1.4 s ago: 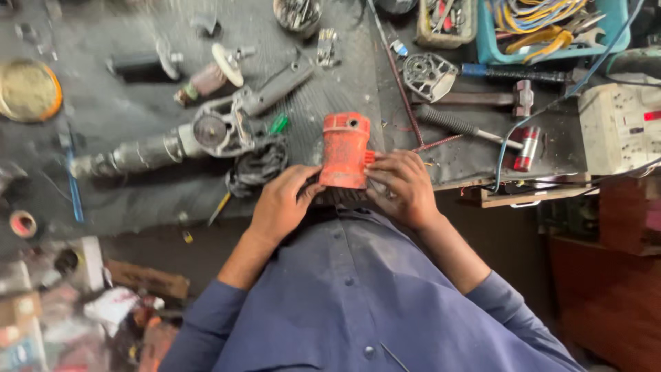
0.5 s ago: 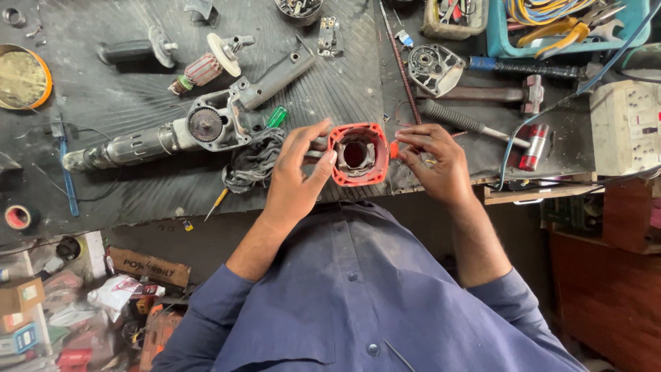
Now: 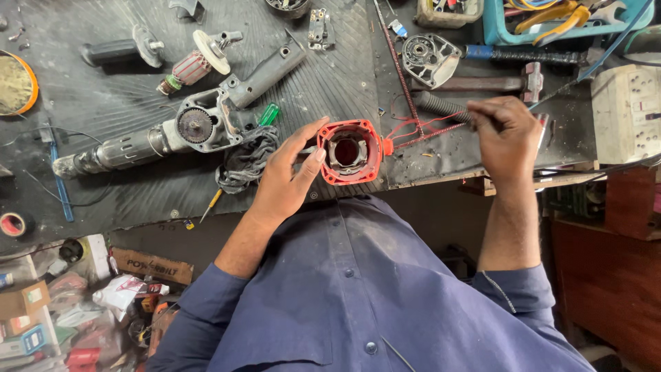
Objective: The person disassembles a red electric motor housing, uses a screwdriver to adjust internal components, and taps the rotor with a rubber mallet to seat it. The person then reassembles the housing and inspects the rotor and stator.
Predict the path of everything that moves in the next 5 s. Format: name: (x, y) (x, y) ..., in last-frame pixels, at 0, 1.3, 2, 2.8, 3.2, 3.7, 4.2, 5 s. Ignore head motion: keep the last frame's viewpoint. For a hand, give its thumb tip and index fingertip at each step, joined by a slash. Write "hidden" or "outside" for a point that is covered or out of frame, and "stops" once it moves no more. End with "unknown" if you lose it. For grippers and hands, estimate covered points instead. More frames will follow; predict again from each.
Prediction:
red motor housing: (349, 152) (324, 158) (316, 164) (304, 154) (306, 155) (330, 153) (355, 159) (340, 175)
green-handled screwdriver with yellow shaft: (241, 162) (241, 162) (306, 140) (164, 163) (195, 186) (187, 185) (294, 119) (297, 118)
grey rag: (248, 161) (78, 112) (136, 106) stops
left hand: (321, 152)/(322, 122) (101, 166)/(86, 144) (290, 151)/(298, 113) (169, 156)/(128, 140) (209, 201)/(167, 171) (193, 219)/(166, 181) (296, 136)/(313, 105) (314, 183)/(318, 165)
right hand: (472, 109)/(471, 101) (307, 184)/(334, 120) (306, 190)/(335, 135) (289, 177)/(317, 119) (296, 180)/(322, 118) (314, 179)/(353, 117) (331, 184)/(382, 127) (326, 200)/(354, 155)

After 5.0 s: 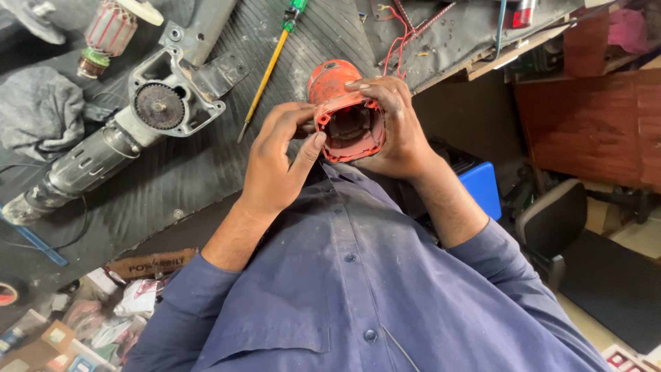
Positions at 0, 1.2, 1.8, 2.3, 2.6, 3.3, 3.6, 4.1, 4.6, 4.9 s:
red motor housing: (346, 116) (360, 113) (358, 101) (363, 95) (363, 91) (358, 95) (356, 91) (357, 93) (362, 98) (362, 100)
green-handled screwdriver with yellow shaft: (273, 62) outside (360, 138) (395, 154) (382, 146) (398, 137) (392, 133) (381, 135) (368, 200) (230, 232)
left hand: (323, 137)/(316, 113) (304, 6)/outside (368, 139)/(350, 140) (403, 185)/(417, 178) (394, 160)/(394, 175) (408, 162)/(420, 147) (401, 141)/(412, 127) (395, 114)/(393, 111) (376, 216)/(351, 219) (238, 254)/(202, 216)
right hand: (333, 148)/(363, 88) (345, 147)/(379, 77) (350, 143)/(377, 67) (348, 132)/(377, 53) (350, 132)/(371, 49) (348, 132)/(369, 56) (353, 134)/(370, 52) (351, 133)/(371, 55) (360, 136)/(374, 57) (360, 139)/(375, 61)

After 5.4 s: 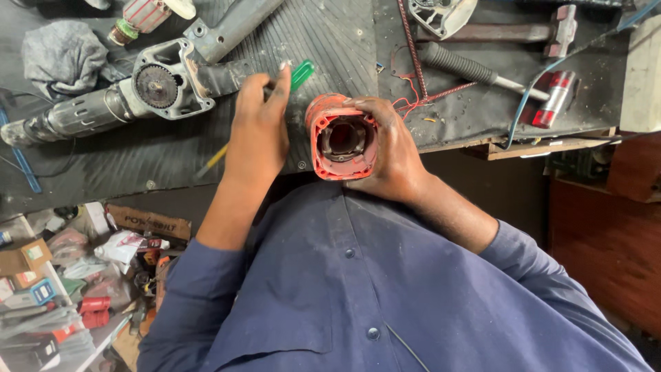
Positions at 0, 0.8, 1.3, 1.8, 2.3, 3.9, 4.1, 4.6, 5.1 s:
red motor housing: (342, 138) (281, 110) (254, 120) (251, 117) (249, 120) (280, 107) (289, 106) (293, 122) (293, 122)
green-handled screwdriver with yellow shaft: (256, 119) (197, 95) stops
left hand: (279, 108)/(287, 65) (286, 152)/(237, 75) (243, 161)/(209, 89) (233, 169)/(208, 96) (259, 165)/(204, 77) (315, 139)/(238, 40) (300, 116)/(267, 33) (276, 78)/(277, 66) (279, 81)/(277, 66)
right hand: (335, 173)/(358, 106) (278, 145)/(292, 65) (287, 168)/(307, 85) (270, 165)/(281, 118) (320, 157)/(325, 144) unknown

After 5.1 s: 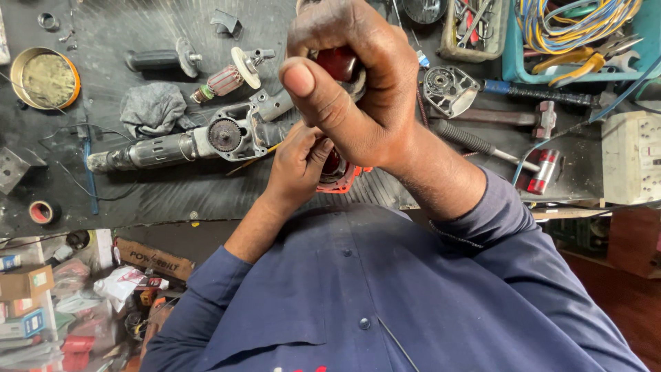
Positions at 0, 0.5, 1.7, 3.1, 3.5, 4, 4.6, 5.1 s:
red motor housing: (337, 174) (322, 181) hidden (304, 177) (310, 178) (319, 179) (305, 173) (314, 162)
large screwdriver with cloth-wrapped red handle: (337, 66) (298, 89) hidden hidden (314, 121) (333, 158) (337, 124) (329, 104)
left hand: (331, 141)/(330, 131) (330, 148)/(330, 137) (351, 178)/(347, 123) (328, 201)/(317, 111) (330, 203)/(321, 117) (331, 200)/(325, 126) outside/(220, 359) (327, 202)/(315, 112)
right hand: (297, 70)/(308, 65) (302, 90)/(295, 91) (326, 108)/(368, 138) unknown

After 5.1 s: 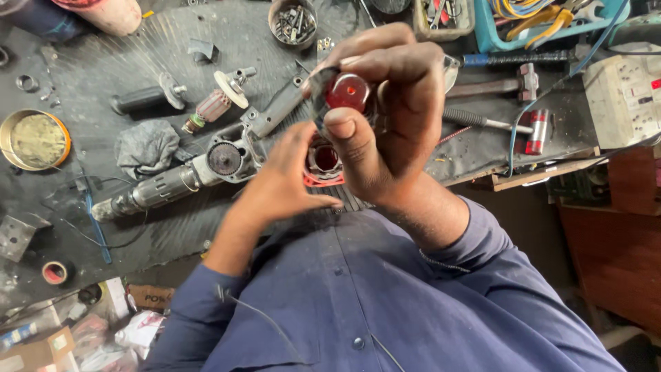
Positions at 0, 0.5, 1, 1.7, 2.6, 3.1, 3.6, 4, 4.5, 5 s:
red motor housing: (324, 161) (334, 161) (335, 170) hidden (334, 160) (324, 158) (326, 166) (342, 179) (322, 165) (322, 166)
large screwdriver with cloth-wrapped red handle: (341, 97) (337, 93) (354, 89) (385, 82) (336, 112) (344, 89) (348, 112) (347, 97) (352, 72) (325, 72)
left hand: (339, 201)/(312, 115) (349, 190)/(332, 127) (344, 192)/(331, 134) (338, 192)/(338, 153) (339, 194)/(329, 131) (333, 196)/(310, 106) (326, 133)/(354, 85) (369, 137)/(339, 48) (338, 120)/(350, 99) (339, 123)/(333, 102)
right hand: (339, 131)/(358, 70) (355, 110)/(338, 118) (346, 80)/(318, 103) (324, 80)/(299, 62) (342, 149)/(321, 77) (324, 142)/(327, 63) (340, 142)/(329, 133) (326, 135)/(323, 119) (329, 140)/(328, 123) (323, 154)/(327, 127)

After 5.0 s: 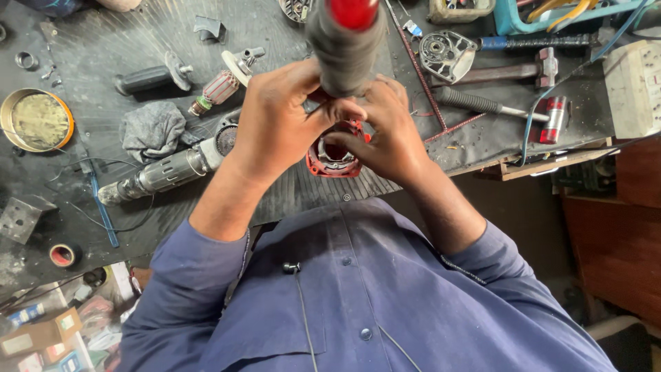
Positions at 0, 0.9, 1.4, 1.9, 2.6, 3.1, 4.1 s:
red motor housing: (336, 151) (337, 144) (336, 144) (338, 147) (334, 146) (334, 146) (355, 150)
large screwdriver with cloth-wrapped red handle: (346, 50) (162, 120) (176, 171) (198, 194) (268, 173) (257, 188) (352, 193)
left hand: (359, 106)/(353, 82) (277, 115)/(277, 116) (264, 159)/(267, 157) (281, 172)/(279, 174) (316, 173)/(313, 174) (310, 175)/(309, 175) (341, 175)/(348, 163)
right hand: (336, 139)/(342, 111) (342, 135)/(337, 125) (347, 127)/(352, 124) (350, 133)/(347, 126) unknown

